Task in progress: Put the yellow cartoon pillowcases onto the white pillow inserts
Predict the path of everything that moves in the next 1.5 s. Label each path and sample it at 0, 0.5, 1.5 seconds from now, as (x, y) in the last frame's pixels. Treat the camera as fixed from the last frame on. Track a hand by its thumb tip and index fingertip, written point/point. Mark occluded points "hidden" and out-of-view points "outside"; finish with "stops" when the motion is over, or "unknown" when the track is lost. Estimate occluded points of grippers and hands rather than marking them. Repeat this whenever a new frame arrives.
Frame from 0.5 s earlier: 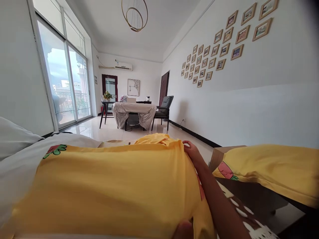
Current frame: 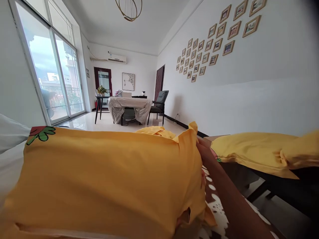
pillow in yellow cartoon pillowcase: (112, 183) (115, 187) (105, 167)
right hand: (191, 138)/(193, 143) (194, 128)/(193, 135) (183, 137)/(182, 143)

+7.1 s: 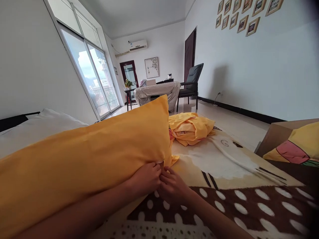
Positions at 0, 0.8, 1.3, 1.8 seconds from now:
pillow in yellow cartoon pillowcase: (87, 163) (100, 161) (96, 161) (91, 162)
right hand: (159, 185)/(159, 188) (164, 179)/(167, 182) (163, 169)/(162, 159) (171, 158)/(170, 160)

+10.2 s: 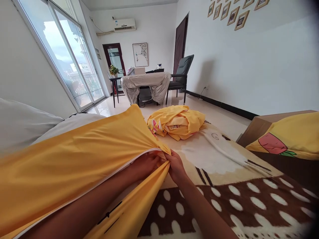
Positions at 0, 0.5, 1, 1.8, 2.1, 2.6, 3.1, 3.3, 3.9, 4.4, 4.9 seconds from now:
pillow in yellow cartoon pillowcase: (82, 169) (83, 170) (85, 169) (87, 166) (84, 166) (84, 168) (83, 168) (86, 169) stops
left hand: (159, 165)/(161, 159) (160, 165)/(164, 164) (151, 166)/(157, 159) (154, 163)/(155, 156) (154, 162)/(159, 165) (159, 161)/(162, 155) (157, 160)/(162, 155) (155, 160)/(160, 156) (156, 164)/(160, 167) (156, 162)/(159, 163) (156, 164)/(158, 169)
right hand: (162, 153)/(161, 148) (159, 153)/(158, 149) (165, 163)/(163, 162) (158, 155)/(157, 154) (159, 157)/(158, 157) (160, 158)/(158, 156) (158, 156)/(158, 155) (158, 157)/(158, 157) stops

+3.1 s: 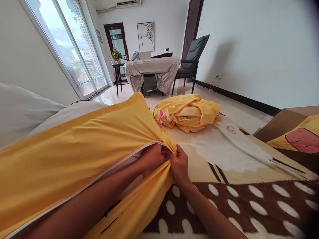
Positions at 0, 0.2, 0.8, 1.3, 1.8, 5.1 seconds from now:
left hand: (167, 154)/(171, 148) (165, 153)/(170, 149) (166, 158)/(170, 162) (165, 156)/(169, 157) (165, 158)/(168, 163) (171, 148)/(163, 153)
right hand: (168, 149)/(167, 148) (168, 150)/(168, 150) (170, 153)/(169, 151) (169, 152)/(168, 151) (168, 151)/(167, 151) (174, 144)/(174, 144)

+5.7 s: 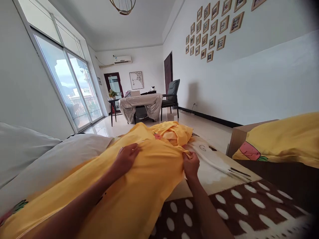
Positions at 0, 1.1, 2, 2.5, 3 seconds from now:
pillow in yellow cartoon pillowcase: (110, 189) (112, 190) (145, 163) (130, 197) (126, 207)
left hand: (141, 149)/(139, 156) (129, 167)/(123, 171) (105, 81)/(109, 90) (107, 159)/(110, 153) outside
right hand: (182, 151)/(186, 153) (178, 157)/(175, 159) outside/(190, 227) unknown

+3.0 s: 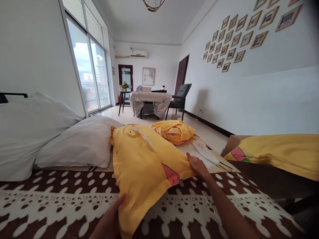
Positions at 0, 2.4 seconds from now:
pillow in yellow cartoon pillowcase: (142, 166) (138, 126)
left hand: (127, 193)/(136, 195) (112, 109)/(108, 117)
right hand: (186, 153)/(188, 162) (170, 118)/(168, 123)

